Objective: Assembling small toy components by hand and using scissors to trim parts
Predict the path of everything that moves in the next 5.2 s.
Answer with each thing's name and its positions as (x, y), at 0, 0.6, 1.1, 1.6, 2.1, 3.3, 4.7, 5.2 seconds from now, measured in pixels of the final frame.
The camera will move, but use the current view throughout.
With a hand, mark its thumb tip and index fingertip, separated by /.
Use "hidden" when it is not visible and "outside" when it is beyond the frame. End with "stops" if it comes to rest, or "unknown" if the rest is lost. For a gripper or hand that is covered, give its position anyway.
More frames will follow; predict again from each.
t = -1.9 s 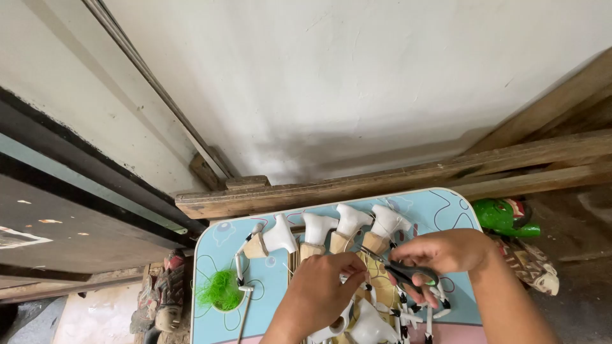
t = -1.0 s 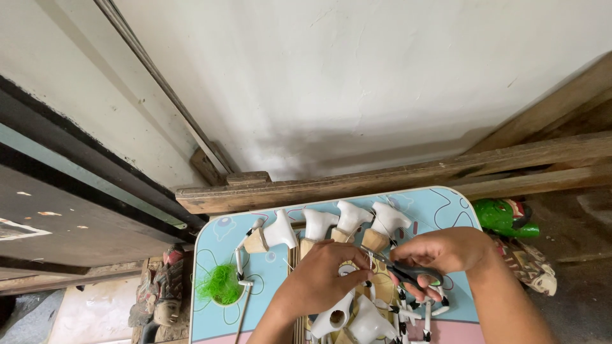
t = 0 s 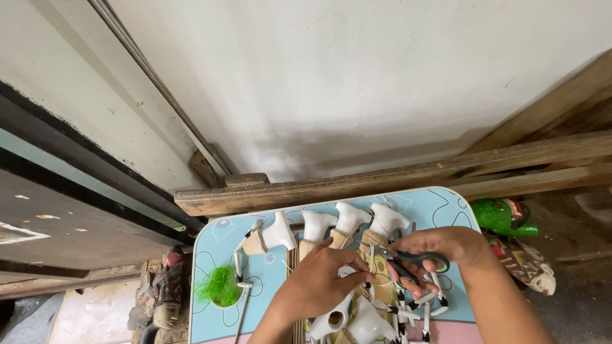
black and green scissors: (396, 257) (393, 257) (391, 256) (394, 255) (420, 200) (410, 211) stops
white string: (372, 260) (366, 261) (366, 262) (376, 268) (377, 267) (376, 262) (364, 272) (363, 269)
left hand: (369, 275)/(368, 280) (365, 271)/(365, 280) (364, 271)/(365, 281) (364, 272)/(367, 283) (371, 277)/(369, 285) (368, 278)/(368, 280) (363, 270)/(364, 280) (358, 280)/(355, 280)
right hand: (428, 263)/(397, 278) (423, 267)/(392, 274) (423, 267)/(394, 274) (427, 266)/(398, 273) (416, 221)/(414, 212) (378, 263)/(362, 260) (375, 285)/(362, 267) (369, 266)/(370, 264)

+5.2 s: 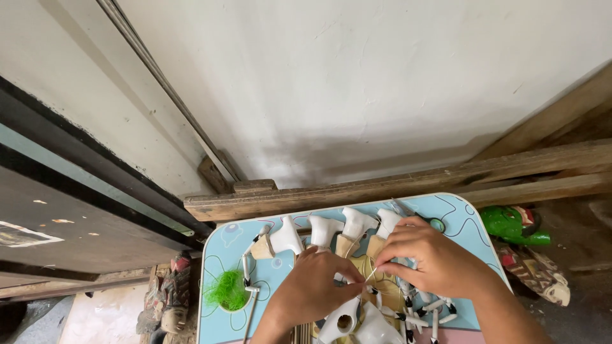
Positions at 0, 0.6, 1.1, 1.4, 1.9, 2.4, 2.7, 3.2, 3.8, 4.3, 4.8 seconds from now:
white string: (370, 275) (366, 286) (368, 281) (371, 275) (372, 271) (368, 275) (358, 281) (359, 281) (358, 279) (369, 268) (373, 265)
right hand: (376, 272)/(378, 270) (374, 290)/(372, 291) (364, 285)/(367, 289) (385, 268)/(381, 267) (385, 261)/(381, 262) (383, 279)/(381, 279) (363, 289)/(362, 290) (363, 289)/(364, 287) (359, 284)/(364, 275) (380, 260)/(376, 261) (379, 249)/(377, 258)

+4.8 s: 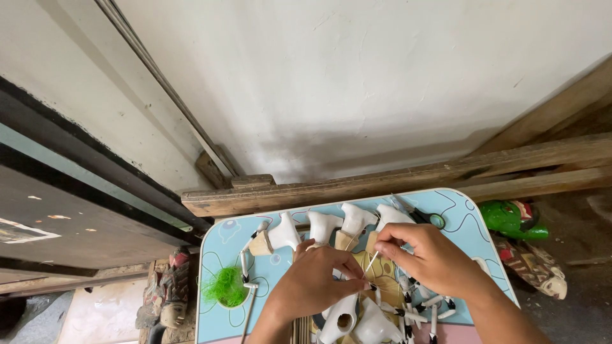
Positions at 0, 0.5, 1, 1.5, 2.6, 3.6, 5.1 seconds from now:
white string: (371, 262) (369, 268) (366, 274) (370, 271) (362, 275) (365, 263) (351, 265)
left hand: (368, 285)/(359, 285) (366, 273)/(362, 285) (369, 293)/(362, 285) (357, 276)/(354, 283) (358, 275)/(351, 278) (360, 282)/(355, 282) (352, 272)/(349, 275)
right hand: (378, 246)/(376, 255) (373, 268)/(359, 231) (373, 266)/(370, 268) (386, 269)/(383, 267) (368, 269)/(365, 272) (378, 251)/(373, 257) (360, 275)/(357, 273)

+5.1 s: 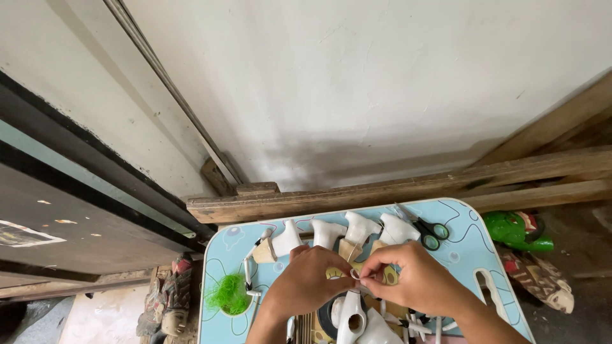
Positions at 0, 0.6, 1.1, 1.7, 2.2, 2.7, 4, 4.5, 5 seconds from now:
right hand: (364, 285)/(361, 283) (360, 287)/(361, 287) (361, 284)/(365, 271) (358, 281)/(358, 282) (360, 281)/(358, 280) (359, 278)/(357, 279) (359, 271)/(359, 277) (359, 276)/(358, 276) (357, 279)/(354, 275)

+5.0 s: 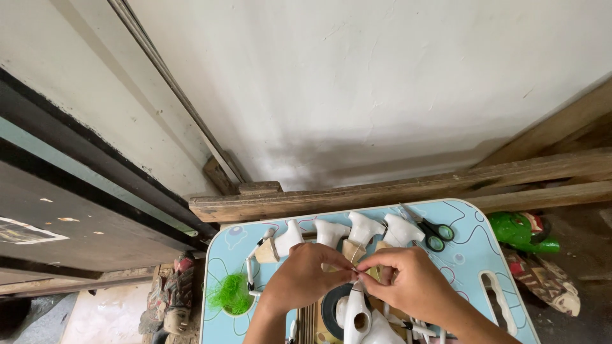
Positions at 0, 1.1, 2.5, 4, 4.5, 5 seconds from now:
left hand: (359, 275)/(355, 278) (353, 280)/(357, 272) (361, 278)/(361, 281) (362, 279)/(364, 279) (361, 281)/(362, 281) (365, 285)/(360, 285)
right hand: (360, 279)/(357, 276) (361, 277)/(360, 277) (358, 275)/(355, 276) (360, 275)/(357, 277) (360, 272)/(359, 275) (365, 266)/(361, 266)

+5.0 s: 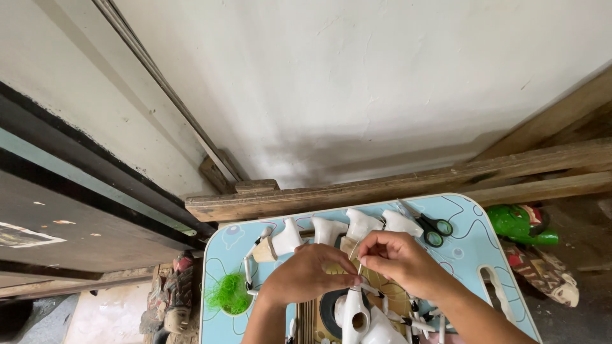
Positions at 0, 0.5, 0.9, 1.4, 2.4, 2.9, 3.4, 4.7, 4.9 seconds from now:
black and green scissors: (425, 221) (425, 221) (425, 221) (425, 221) (425, 221) (425, 221) (425, 221) (417, 217) (418, 266)
left hand: (363, 282)/(358, 282) (361, 284)/(359, 285) (364, 277)/(358, 283) (362, 284)/(360, 286) (359, 284)/(351, 285) (358, 279)/(355, 284) (360, 284)/(353, 285) (350, 257)/(352, 263) (354, 254)/(349, 263)
right hand: (363, 262)/(359, 263) (365, 256)/(362, 257) (365, 258)/(361, 258) (370, 250)/(366, 251) (368, 245)/(364, 249) (366, 248)/(363, 250) (368, 242)/(361, 245) (434, 238)/(427, 212) (428, 281)/(407, 264)

